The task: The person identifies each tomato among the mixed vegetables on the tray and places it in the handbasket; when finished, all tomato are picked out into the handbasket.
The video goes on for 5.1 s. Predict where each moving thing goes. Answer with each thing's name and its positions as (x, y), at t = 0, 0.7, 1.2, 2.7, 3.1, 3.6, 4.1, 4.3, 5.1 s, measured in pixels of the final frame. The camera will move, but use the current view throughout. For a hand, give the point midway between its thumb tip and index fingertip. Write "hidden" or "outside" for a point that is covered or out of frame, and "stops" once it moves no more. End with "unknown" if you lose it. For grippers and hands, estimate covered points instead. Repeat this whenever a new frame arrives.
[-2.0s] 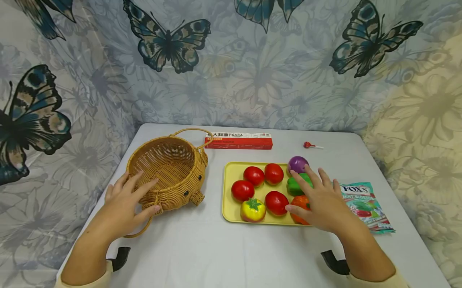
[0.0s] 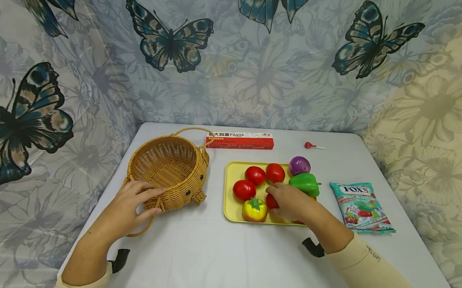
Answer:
red and yellow tomato: (274, 202) (275, 191) (264, 176) (186, 153) (177, 158) (175, 167) (162, 188) stops
right hand: (275, 204) (276, 194) (265, 179) (187, 155) (176, 159) (176, 168) (178, 162) (185, 158) (233, 163)

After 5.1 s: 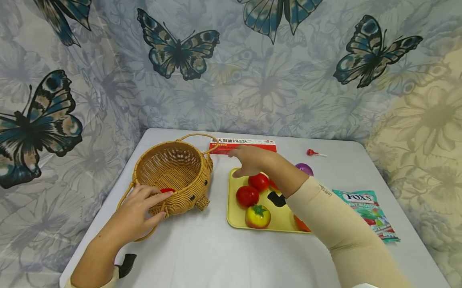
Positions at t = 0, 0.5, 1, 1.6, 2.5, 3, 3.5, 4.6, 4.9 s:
red and yellow tomato: (258, 182) (258, 182) (257, 182) (257, 182) (257, 172) (249, 165) (232, 158) (184, 159) (183, 166)
right hand: (237, 168) (253, 172) (256, 179) (257, 181) (256, 171) (248, 163) (231, 156) (184, 159) (182, 167)

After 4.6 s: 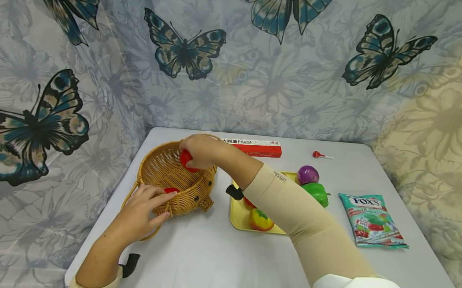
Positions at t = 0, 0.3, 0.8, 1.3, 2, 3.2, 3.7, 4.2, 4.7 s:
red and yellow tomato: (190, 161) (189, 168) (191, 176) stops
red and yellow tomato: (249, 203) (249, 203) (249, 203) (249, 203) (249, 203) (256, 198) (257, 190) (251, 179) (232, 168)
right hand: (189, 160) (186, 167) (187, 168) (207, 166) (246, 185) (256, 199) (257, 191) (251, 179) (232, 167)

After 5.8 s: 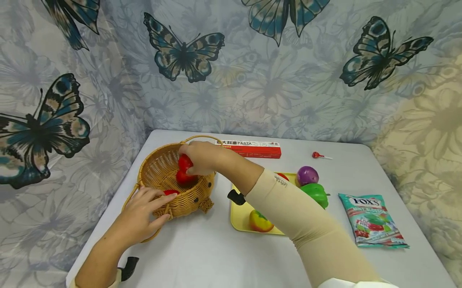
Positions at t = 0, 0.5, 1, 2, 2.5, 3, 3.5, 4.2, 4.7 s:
red and yellow tomato: (187, 164) (185, 173) (194, 184) stops
red tomato: (283, 177) (283, 177) (283, 177) (283, 177) (284, 185) (282, 185) (281, 177) (255, 167) (229, 161)
right hand: (188, 165) (187, 172) (201, 168) (267, 176) (278, 185) (280, 186) (280, 180) (255, 169) (230, 161)

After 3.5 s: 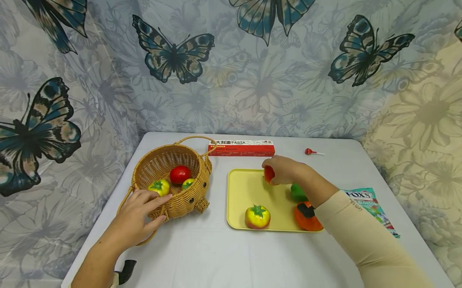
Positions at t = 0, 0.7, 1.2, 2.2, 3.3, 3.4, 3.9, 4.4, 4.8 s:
red tomato: (271, 174) (247, 165) (221, 159) (182, 166) (175, 193) (175, 193) hidden hidden hidden
right hand: (273, 177) (248, 167) (223, 160) (183, 168) (216, 172) (222, 174) (244, 193) (256, 211) (257, 216)

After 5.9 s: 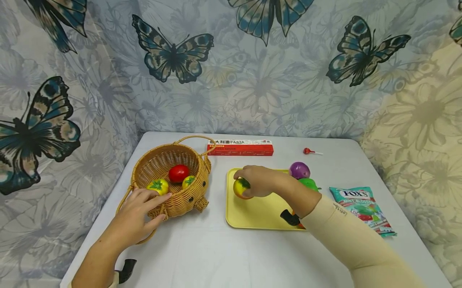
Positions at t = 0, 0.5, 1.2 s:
yellow-topped tomato with green stem: (244, 188) (222, 169) (184, 159)
right hand: (245, 188) (223, 169) (185, 159)

